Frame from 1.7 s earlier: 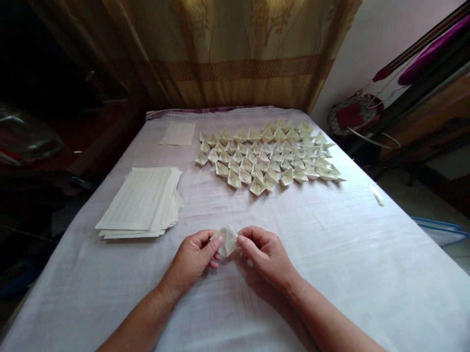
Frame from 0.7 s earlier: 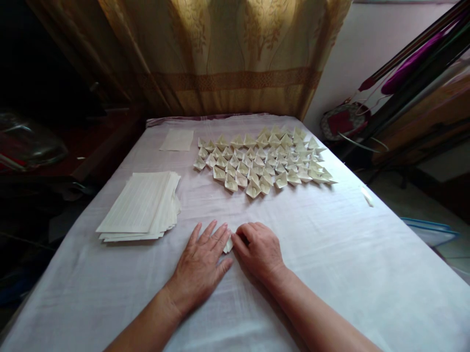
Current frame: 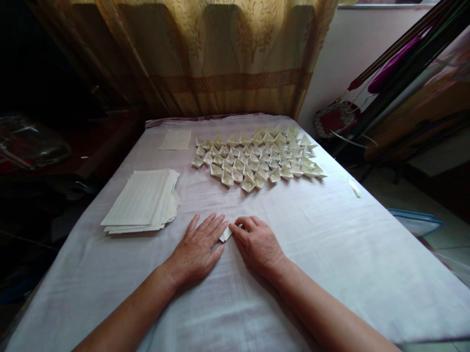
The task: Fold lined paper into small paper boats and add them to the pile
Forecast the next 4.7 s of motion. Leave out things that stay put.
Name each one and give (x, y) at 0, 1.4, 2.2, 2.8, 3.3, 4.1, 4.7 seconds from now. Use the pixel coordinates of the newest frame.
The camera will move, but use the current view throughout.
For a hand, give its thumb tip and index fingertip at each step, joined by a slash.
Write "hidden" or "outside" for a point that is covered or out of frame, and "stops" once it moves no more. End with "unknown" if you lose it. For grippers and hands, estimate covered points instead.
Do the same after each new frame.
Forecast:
left hand: (218, 244)/(228, 223) (204, 245)/(214, 229) (217, 242)/(227, 225) (217, 237)/(226, 225) (222, 241)/(218, 238) (218, 229)/(217, 233) (218, 226)/(216, 231)
right hand: (235, 234)/(228, 227) (224, 262)/(219, 236) (224, 261)/(220, 235) (227, 252)/(221, 241) (228, 237)/(225, 234) (228, 229)/(228, 232) (228, 224)/(232, 231)

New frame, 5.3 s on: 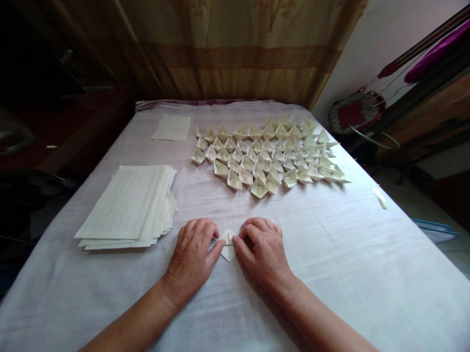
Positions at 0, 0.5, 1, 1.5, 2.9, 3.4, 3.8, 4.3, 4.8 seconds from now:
small folded lined paper: (228, 245) (229, 245) (227, 247) (230, 246) (240, 236) (233, 246) (231, 252) (231, 248) (232, 253)
left hand: (221, 238)/(217, 241) (221, 238)/(218, 241) (223, 236)/(219, 237) (226, 240)/(232, 236) (233, 232)/(230, 234) (229, 253)/(230, 253) (225, 260)/(223, 260) (222, 248)/(219, 252) (222, 256)/(223, 259)
right hand: (236, 234)/(241, 244) (235, 234)/(237, 240) (230, 238)/(235, 239) (239, 238)/(237, 240) (240, 246)/(240, 225) (237, 246)/(236, 249) (241, 259)/(236, 259) (240, 246)/(245, 254) (242, 256)/(235, 257)

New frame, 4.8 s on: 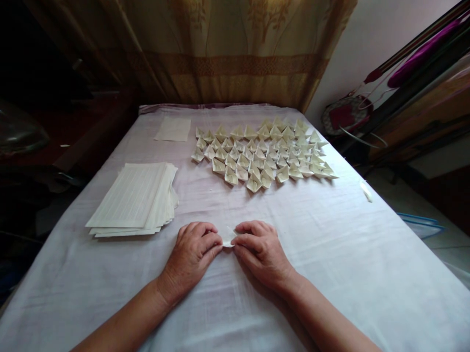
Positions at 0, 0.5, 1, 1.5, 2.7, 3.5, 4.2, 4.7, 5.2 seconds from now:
small folded lined paper: (228, 241) (228, 234) (228, 235) (228, 235) (231, 233) (235, 227) (228, 220) (225, 221) (224, 232)
left hand: (219, 243)/(220, 246) (218, 238)/(218, 243) (219, 236)/(216, 242) (218, 236)/(216, 239) (223, 237)/(226, 234) (227, 234)/(231, 231) (224, 228)/(231, 219) (218, 224)/(227, 216) (217, 234)/(224, 228)
right hand: (238, 243)/(231, 244) (237, 235)/(239, 243) (236, 234)/(240, 242) (236, 235)/(239, 239) (240, 236)/(237, 238) (249, 236)/(247, 233) (231, 225)/(225, 228) (231, 225)/(226, 223) (235, 233)/(225, 228)

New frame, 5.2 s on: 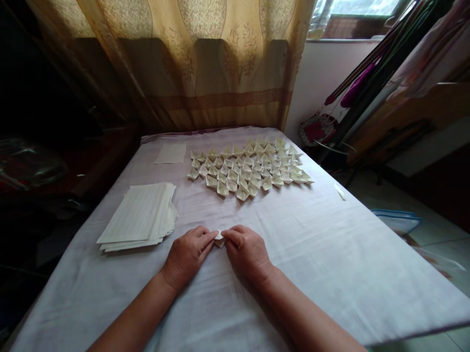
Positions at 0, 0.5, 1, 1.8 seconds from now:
left hand: (213, 241)/(219, 235) (208, 251)/(218, 244) (210, 252)/(219, 242) (220, 244)/(222, 241)

